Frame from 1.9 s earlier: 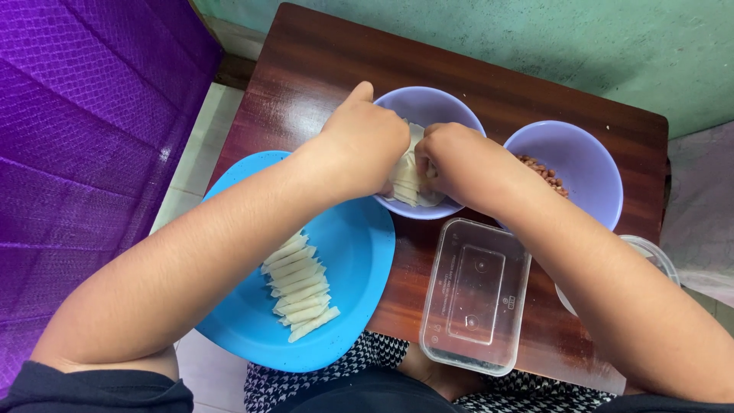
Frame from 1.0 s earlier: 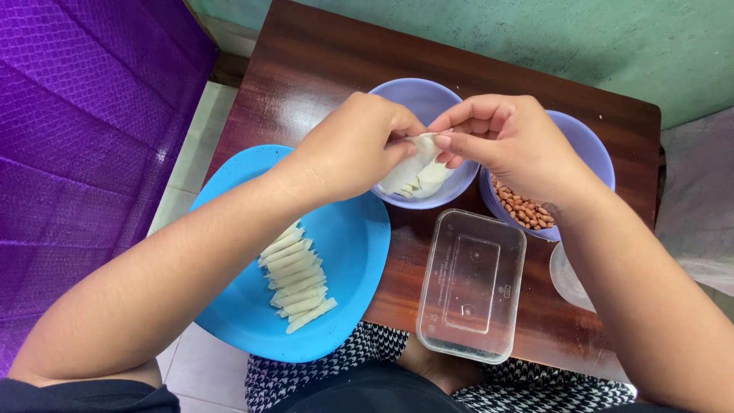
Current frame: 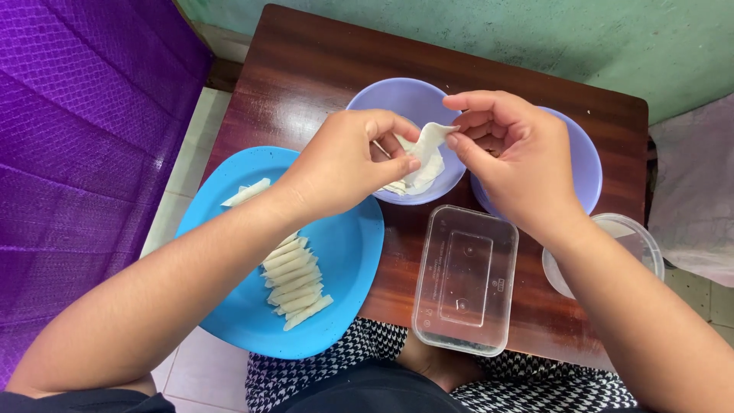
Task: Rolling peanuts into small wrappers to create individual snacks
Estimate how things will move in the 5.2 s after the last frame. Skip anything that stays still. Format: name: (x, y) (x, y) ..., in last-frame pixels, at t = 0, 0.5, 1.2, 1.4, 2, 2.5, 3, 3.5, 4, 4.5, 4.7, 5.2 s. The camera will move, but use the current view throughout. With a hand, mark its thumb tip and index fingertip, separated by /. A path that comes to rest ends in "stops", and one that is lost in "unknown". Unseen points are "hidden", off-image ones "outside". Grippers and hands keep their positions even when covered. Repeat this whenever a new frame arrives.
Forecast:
small white pastry wrapper: (425, 147) (429, 136) (398, 108) (381, 88) (382, 98) (441, 273) (490, 321) (477, 297) (463, 279) (463, 274) (465, 277) (468, 278)
small white pastry wrapper: (429, 145) (433, 138) (428, 125) (438, 146) (386, 150) stops
left hand: (418, 162)/(420, 144) (441, 132)/(435, 136) (379, 81)/(377, 94) (356, 59)/(359, 70) (364, 72)/(367, 88) (447, 241)/(447, 239) (483, 334)/(496, 305) (460, 318)/(468, 293) (461, 309)/(454, 255) (460, 308)/(457, 266) (464, 317)/(464, 269) (513, 223)/(515, 214)
right hand: (450, 138)/(446, 106) (441, 126)/(433, 105) (463, 132)/(448, 123) (481, 148)/(462, 137) (413, 135)/(400, 92) (466, 290)/(456, 258) (522, 335)/(498, 324) (498, 275)/(494, 261) (468, 291)/(467, 264) (465, 299)/(462, 275) (473, 302)/(469, 278) (566, 224)/(563, 209)

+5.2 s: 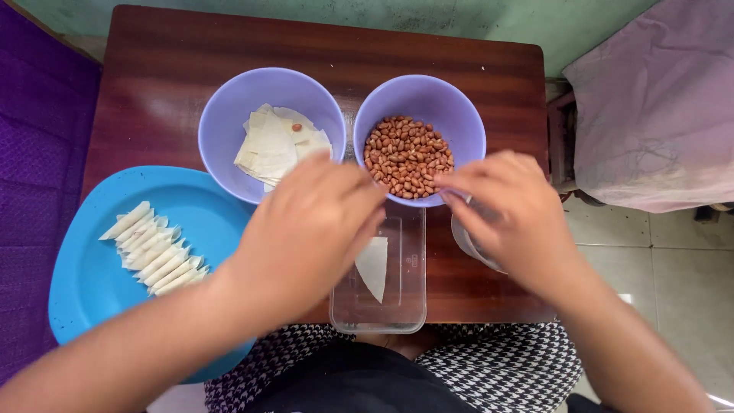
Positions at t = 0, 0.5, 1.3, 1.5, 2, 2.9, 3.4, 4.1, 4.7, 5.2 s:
pinch of peanuts: hidden (408, 153) (398, 257) (380, 285) hidden hidden hidden hidden hidden hidden
left hand: (377, 209)/(377, 200) (377, 148)/(378, 151) (368, 284)/(377, 230) (358, 322)/(362, 294) (363, 272)/(366, 251) (367, 284)/(370, 273) (372, 301)/(372, 265) (377, 289)/(364, 285) stops
right hand: (443, 197)/(437, 182) (397, 168)/(398, 162) (404, 275)/(394, 263) (382, 300)/(378, 286) (374, 290)/(372, 281) (376, 293)/(373, 290) (377, 297)/(371, 287) (378, 289)/(372, 282) (377, 288)/(373, 283) (384, 291)/(380, 289)

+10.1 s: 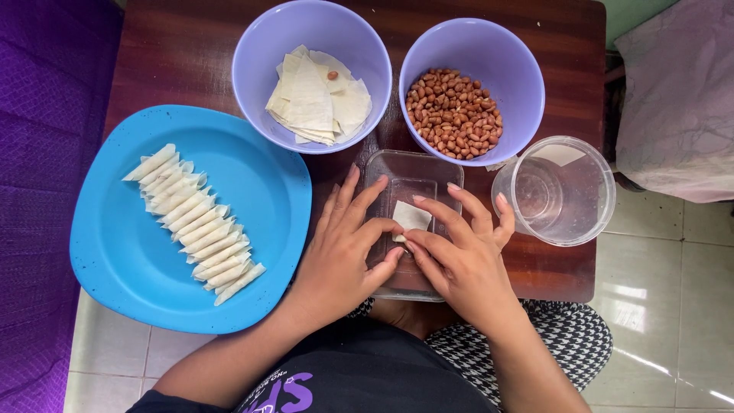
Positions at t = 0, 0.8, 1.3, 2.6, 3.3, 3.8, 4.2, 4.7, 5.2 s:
right hand: (408, 242)/(406, 239) (406, 245)/(407, 239) (408, 244)/(408, 239) (410, 234)/(410, 230) (413, 228)/(415, 225) (408, 235)/(411, 221) (411, 229)/(410, 224) (566, 197)/(538, 174) (557, 190)/(528, 169)

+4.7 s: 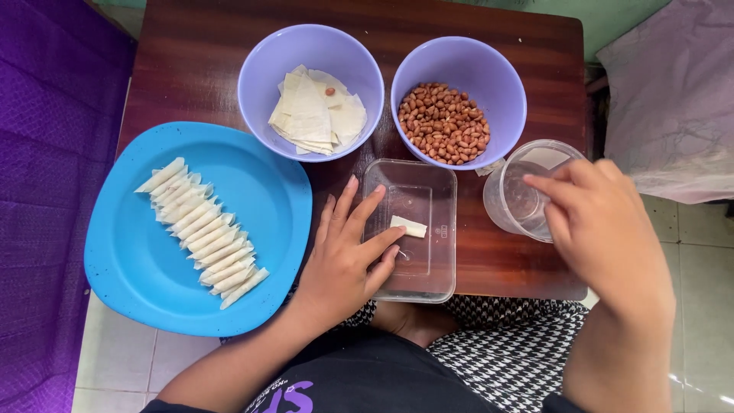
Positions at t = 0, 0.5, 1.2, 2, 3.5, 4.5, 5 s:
left hand: (394, 250)/(400, 234) (393, 251)/(401, 234) (394, 248)/(403, 233) (394, 246)/(401, 235) (402, 230)/(403, 222) (407, 231)/(401, 221) (412, 236)/(405, 227)
right hand: (552, 197)/(525, 178) (543, 191)/(515, 172) (432, 224)/(417, 223) (409, 240)/(406, 228) (410, 230)/(411, 220) (412, 237)/(408, 207) (414, 235)/(409, 225)

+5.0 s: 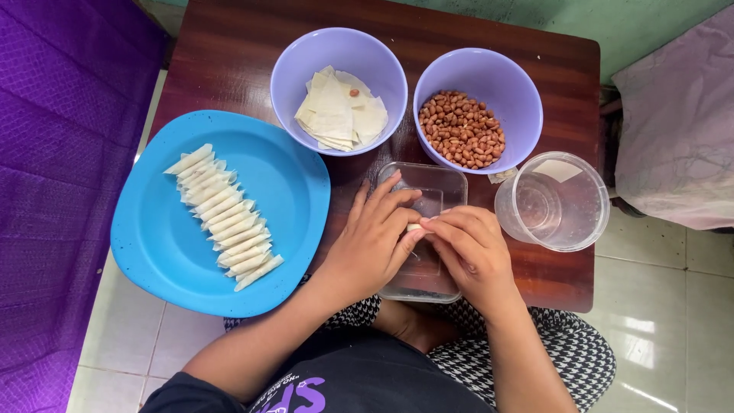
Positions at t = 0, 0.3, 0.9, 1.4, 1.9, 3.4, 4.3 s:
small white pastry wrapper: (416, 227) (418, 227) (423, 226) (425, 228) (430, 244) (192, 180) hidden
left hand: (424, 234)/(417, 226) (422, 234)/(417, 225) (423, 233)/(422, 221) (422, 231)/(425, 223) (427, 253)/(431, 238) (183, 177)/(188, 176) (289, 123)/(286, 113)
right hand: (426, 234)/(423, 223) (426, 233)/(424, 223) (430, 230)/(427, 218) (428, 232)/(429, 226) (434, 249)/(432, 240) (202, 174)/(203, 175) (337, 120)/(358, 112)

